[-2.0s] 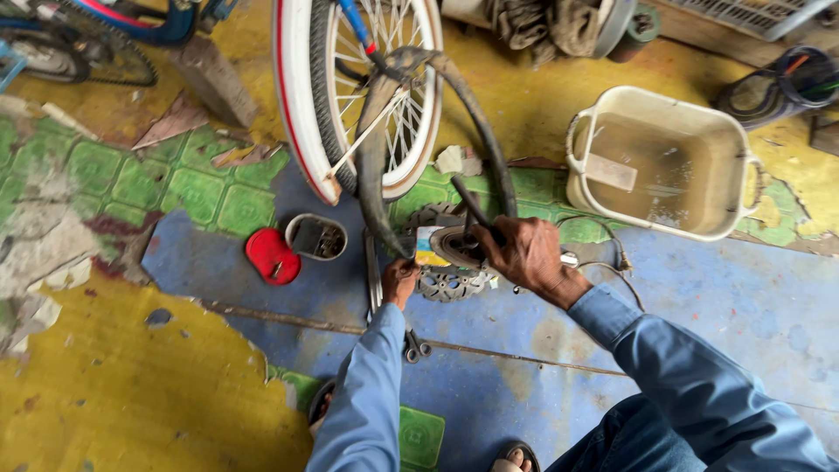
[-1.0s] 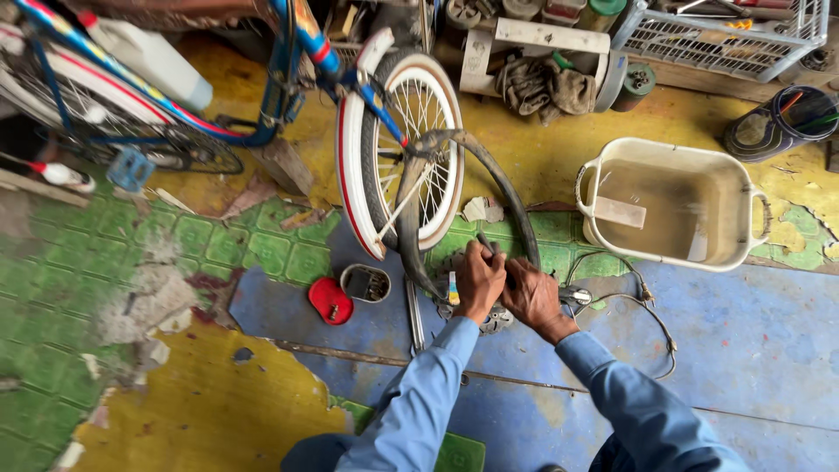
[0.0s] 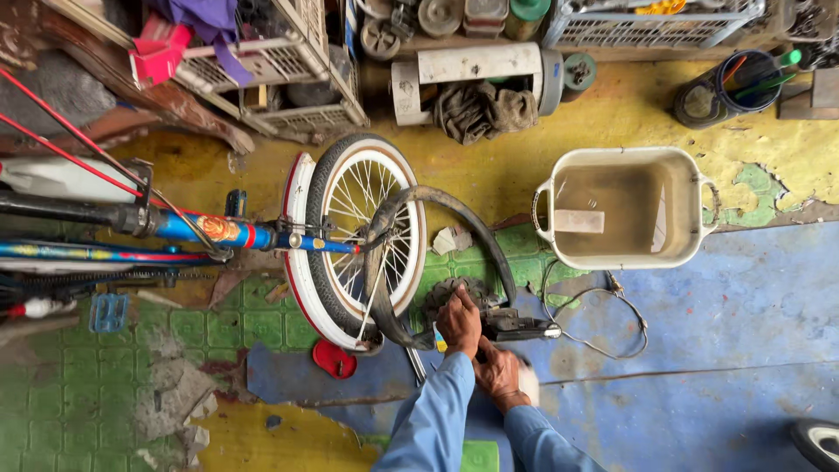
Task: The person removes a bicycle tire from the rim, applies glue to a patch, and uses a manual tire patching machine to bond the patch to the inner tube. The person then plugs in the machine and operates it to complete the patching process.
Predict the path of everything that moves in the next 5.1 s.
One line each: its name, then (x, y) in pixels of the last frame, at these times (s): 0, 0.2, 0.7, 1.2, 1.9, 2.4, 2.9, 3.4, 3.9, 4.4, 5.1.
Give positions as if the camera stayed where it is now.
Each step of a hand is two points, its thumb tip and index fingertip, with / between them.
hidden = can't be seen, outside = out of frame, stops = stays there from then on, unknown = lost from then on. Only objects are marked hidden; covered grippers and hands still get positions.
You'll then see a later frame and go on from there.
tire patching press with screw handle: (482, 320) (483, 320) (478, 314) (466, 307) stops
left hand: (462, 282)/(466, 290) (463, 280)/(467, 294) (463, 275)/(465, 289) (443, 299)/(449, 303) (461, 330)/(459, 350) (409, 337)/(429, 347) (505, 285)/(508, 307) (465, 348)/(483, 369) (473, 353)/(476, 343) (461, 351)/(473, 378) (459, 356)/(475, 383)
right hand: (461, 345)/(470, 333) (459, 347)/(469, 333) (478, 360)/(482, 339) (480, 324)/(456, 298) (488, 347)/(490, 324) (471, 354)/(492, 354) (461, 367)/(467, 375) (481, 374)/(497, 348) (478, 371)/(491, 352) (476, 369)/(494, 340) (477, 369)/(495, 344)

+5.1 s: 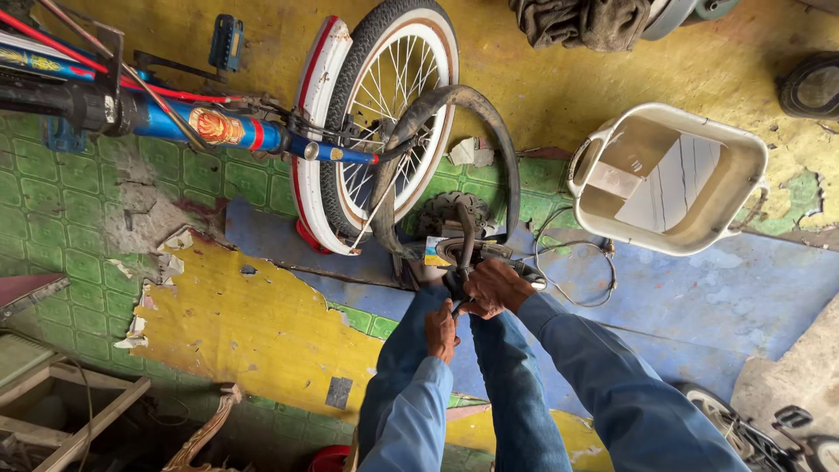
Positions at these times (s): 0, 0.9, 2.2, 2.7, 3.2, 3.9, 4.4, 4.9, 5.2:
left hand: (448, 292)/(455, 320) (419, 296)/(431, 311) (419, 255)/(430, 279) (455, 236)/(457, 267) (449, 232)/(452, 267) (501, 227)/(488, 249) (495, 231)/(488, 251) (501, 238)/(484, 256) (508, 254)/(485, 250)
right hand: (463, 315)/(487, 297) (461, 310)/(479, 299) (454, 301)/(476, 307) (456, 290)/(468, 313) (463, 285)/(476, 272) (461, 281)/(468, 265) (447, 290)/(460, 287) (444, 321)/(460, 309) (438, 321)/(458, 298)

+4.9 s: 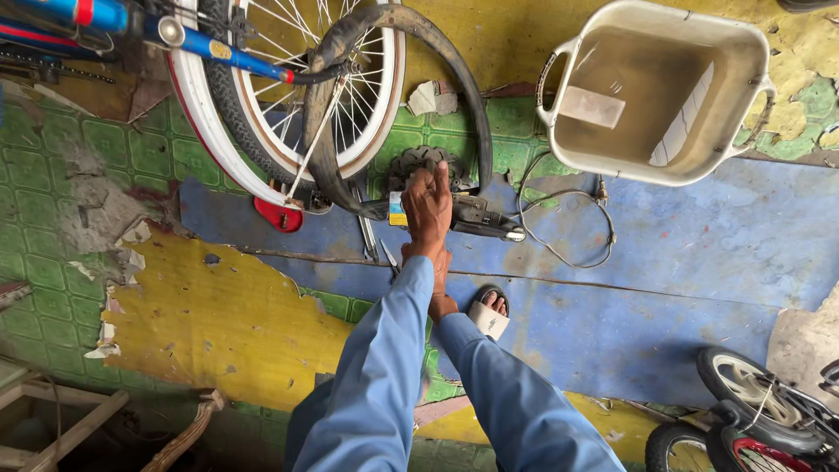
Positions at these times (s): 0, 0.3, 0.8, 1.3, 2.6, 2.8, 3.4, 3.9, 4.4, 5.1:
power cord with plug: (598, 197) (598, 197) (598, 197) (598, 197) (481, 402) (303, 422) outside outside outside outside
left hand: (446, 155)/(435, 186) (455, 171)/(434, 176) (467, 191)/(439, 166) (469, 194)/(446, 173) (391, 401)/(413, 419) (276, 446)/(270, 452) outside outside outside outside
right hand: (404, 276)/(422, 261) (403, 281)/(423, 254) (517, 267)/(526, 255) (490, 245)/(507, 237) outside outside outside outside outside outside

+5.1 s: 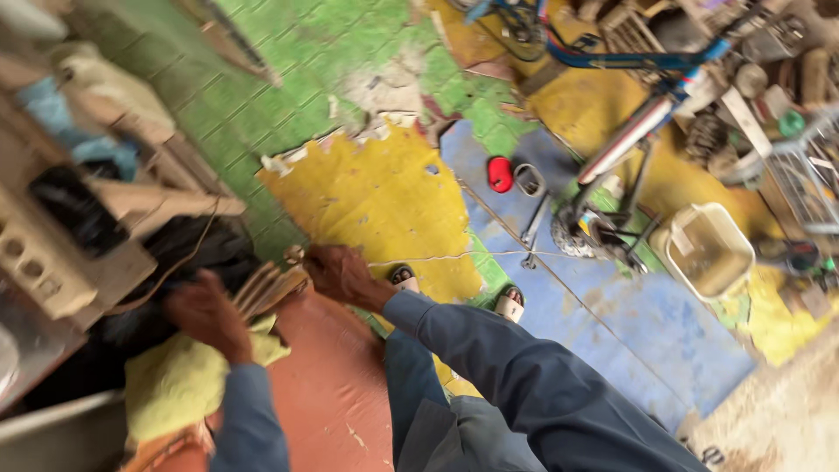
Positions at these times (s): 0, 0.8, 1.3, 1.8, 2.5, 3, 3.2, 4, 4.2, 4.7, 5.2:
power cord with plug: (298, 257) (431, 255) (319, 252) (303, 256) (270, 285) (249, 303) (251, 303) (221, 312) stops
cream power strip: (29, 260) (29, 260) (29, 260) (10, 236) (22, 249) (66, 285) (76, 290) (104, 306) (112, 310) (105, 302) (118, 307)
left hand: (208, 264)/(198, 283) (419, 259)/(426, 268) (197, 277)/(196, 291) (103, 268)/(30, 302) (93, 292)/(53, 312) (144, 319)/(120, 341) (154, 322)/(131, 346) (190, 327)/(166, 353) (198, 328)/(174, 354) (184, 315)/(157, 327) (199, 319)/(174, 334)
right hand: (304, 261)/(307, 258) (429, 277)/(429, 269) (336, 258)/(339, 255) (320, 262)/(320, 257) (283, 289)/(288, 280) (262, 306)/(268, 300) (262, 306)/(270, 300) (239, 311)/(250, 302) stops

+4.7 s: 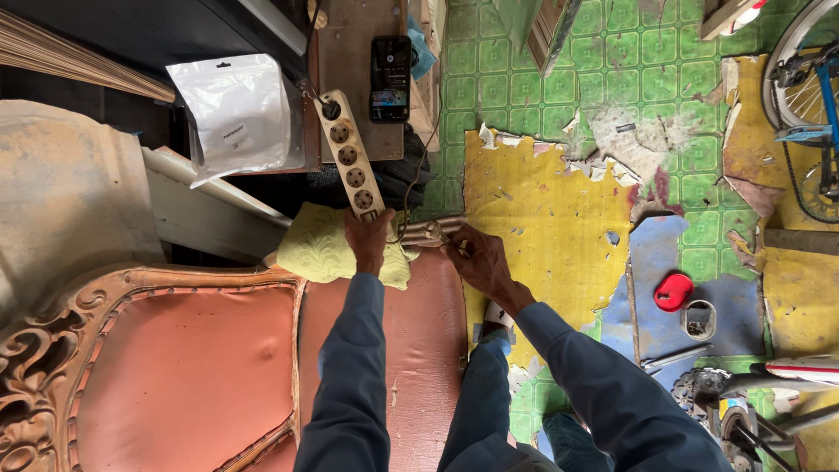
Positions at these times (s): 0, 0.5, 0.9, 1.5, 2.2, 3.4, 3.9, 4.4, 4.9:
tire patching press with screw handle: (728, 416) (728, 416) (728, 416) (728, 416) (728, 416) (728, 416) (728, 416) (733, 424) (706, 416)
power cord with plug: (438, 233) (435, 234) (430, 234) (439, 238) (445, 240) (583, 292) (619, 324) (626, 332) (627, 337)
cream power strip: (349, 156) (354, 166) (361, 165) (357, 166) (364, 179) hidden hidden hidden hidden
left hand: (393, 209)/(365, 201) (399, 220)/(372, 216) (402, 217)/(374, 213) (399, 220)/(372, 217) (408, 230)/(383, 227) (571, 300)/(585, 313) (611, 329)/(617, 345) (618, 339)/(621, 354) (619, 344)/(624, 360)
right hand: (444, 247)/(455, 247) (441, 245)/(452, 244) (436, 244)/(447, 244) (444, 250)/(455, 250) (450, 252)/(460, 250) (615, 339)/(618, 326) outside outside/(837, 471) (818, 469)/(804, 466)

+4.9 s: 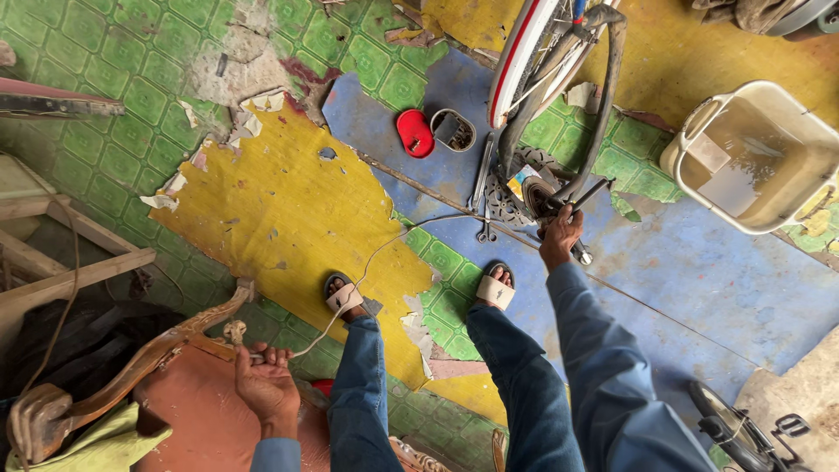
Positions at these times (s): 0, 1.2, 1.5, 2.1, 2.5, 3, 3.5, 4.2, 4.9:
power cord with plug: (236, 333) (199, 352) (55, 438) outside outside outside outside outside outside
left hand: (233, 349)/(259, 352) (236, 367)/(247, 357) (132, 446)/(136, 418) outside outside outside outside outside outside
right hand: (574, 188)/(569, 194) (289, 330)/(290, 309) outside/(64, 463) outside outside outside outside outside outside

